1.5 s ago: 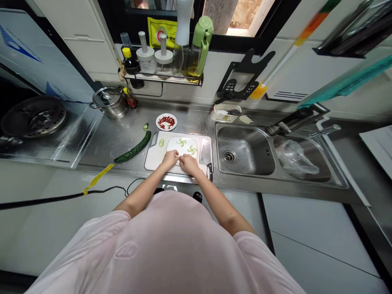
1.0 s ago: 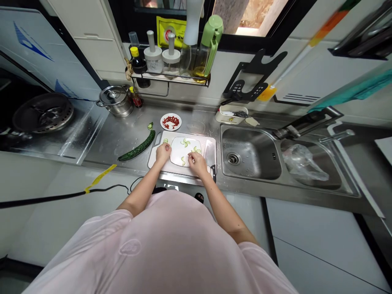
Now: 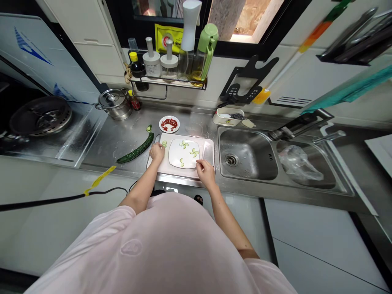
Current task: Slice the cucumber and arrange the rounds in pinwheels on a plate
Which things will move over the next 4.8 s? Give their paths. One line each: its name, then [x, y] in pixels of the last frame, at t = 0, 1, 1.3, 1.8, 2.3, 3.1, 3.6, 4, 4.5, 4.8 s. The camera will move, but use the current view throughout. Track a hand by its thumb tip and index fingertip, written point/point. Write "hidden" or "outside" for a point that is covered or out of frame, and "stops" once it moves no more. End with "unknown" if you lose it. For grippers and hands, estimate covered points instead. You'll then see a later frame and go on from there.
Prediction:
thin cucumber slice: [164, 145] [179, 139] [185, 140] [188, 140] [187, 142] [187, 143] [186, 143] [186, 143] [186, 145] [184, 149]
left hand: [163, 147]/[162, 146] [178, 140]/[175, 137] [185, 141]/[181, 138] [183, 137]/[184, 143] [186, 137]/[189, 147] [187, 142]/[182, 139] [187, 142]/[181, 139] [188, 143]/[181, 139] [186, 144]/[183, 141] [185, 150]/[182, 147]
right hand: [198, 164]/[195, 163] [196, 149]/[194, 146] [190, 140]/[189, 137] [191, 136]/[191, 140] [190, 139]/[189, 142] [189, 140]/[190, 144] [189, 141]/[189, 144] [188, 141]/[189, 144] [188, 145]/[189, 147] [186, 150]/[188, 151]

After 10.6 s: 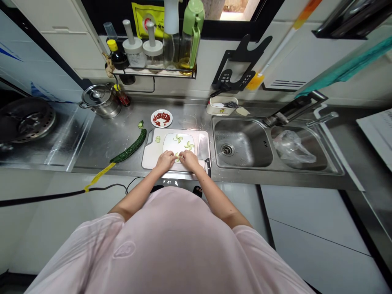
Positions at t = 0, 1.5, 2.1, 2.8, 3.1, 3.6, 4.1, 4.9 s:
thin cucumber slice: [157, 140] [157, 140] [157, 140] [163, 139] [171, 136] [175, 135] [174, 135] [171, 134]
left hand: [174, 159]/[178, 158] [174, 159]/[177, 158] [158, 142]/[155, 140] [162, 138]/[161, 137] [170, 136]/[168, 133] [175, 135]/[173, 133] [172, 131]/[174, 133] [172, 135]/[171, 129]
right hand: [180, 157]/[180, 156] [181, 156]/[179, 155] [185, 153]/[182, 153] [186, 151]/[183, 150] [184, 143]/[182, 141] [177, 136]/[177, 137] [178, 135]/[176, 136] [174, 138]/[172, 138]

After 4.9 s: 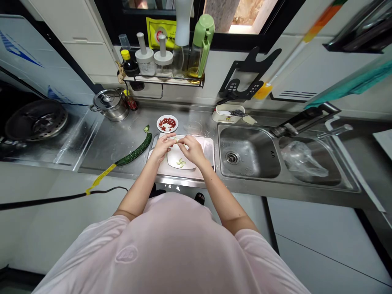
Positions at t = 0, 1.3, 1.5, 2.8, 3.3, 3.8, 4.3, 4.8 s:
thin cucumber slice: [176, 140] [173, 148] stops
left hand: [177, 141]/[176, 135] [173, 149]/[174, 144] stops
right hand: [179, 144]/[178, 144] [177, 151]/[175, 152] stops

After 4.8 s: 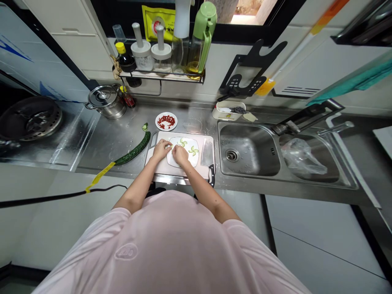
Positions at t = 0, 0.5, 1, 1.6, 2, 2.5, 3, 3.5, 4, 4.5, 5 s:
thin cucumber slice: hidden hidden hidden hidden hidden [161, 141] [161, 142] [163, 140] [174, 134] [179, 136] [181, 135]
left hand: [170, 148]/[172, 145] [170, 147]/[171, 144] [170, 148]/[172, 145] [170, 147]/[172, 145] [162, 144]/[163, 142] [161, 143]/[159, 140] [162, 143]/[160, 141] [163, 140]/[161, 138] [174, 135]/[171, 131] [179, 137]/[175, 132] [176, 135]/[185, 145]
right hand: [174, 150]/[174, 150] [173, 151]/[174, 150] [174, 151]/[174, 151] [173, 150]/[174, 150] [178, 149]/[177, 150] [193, 154]/[192, 155] [200, 157]/[198, 158] [199, 156]/[197, 157] [195, 143]/[193, 142] [181, 133]/[181, 134] [183, 131]/[183, 134]

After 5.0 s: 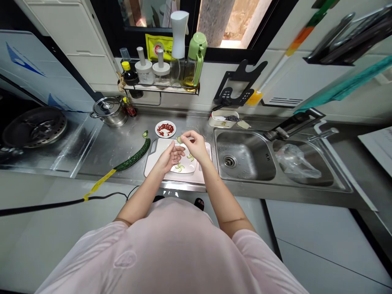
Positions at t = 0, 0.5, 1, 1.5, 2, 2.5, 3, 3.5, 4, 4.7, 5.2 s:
thin cucumber slice: [179, 140] [179, 143] [178, 142] [178, 142] [177, 142] [176, 142] [176, 141] [173, 147] [171, 153] stops
left hand: [175, 140]/[183, 149] [177, 140]/[182, 145] [177, 142]/[173, 141] [177, 142]/[169, 138] [178, 144]/[167, 136] [177, 144]/[167, 137] [176, 144]/[169, 135] [170, 148]/[169, 144] [169, 155]/[169, 153] stops
right hand: [182, 136]/[182, 139] [181, 138]/[182, 141] [181, 139]/[182, 142] [180, 140]/[182, 143] [181, 140]/[182, 143] [180, 140]/[181, 144] [179, 140]/[180, 143] [176, 145]/[177, 147] [174, 152]/[175, 154] stops

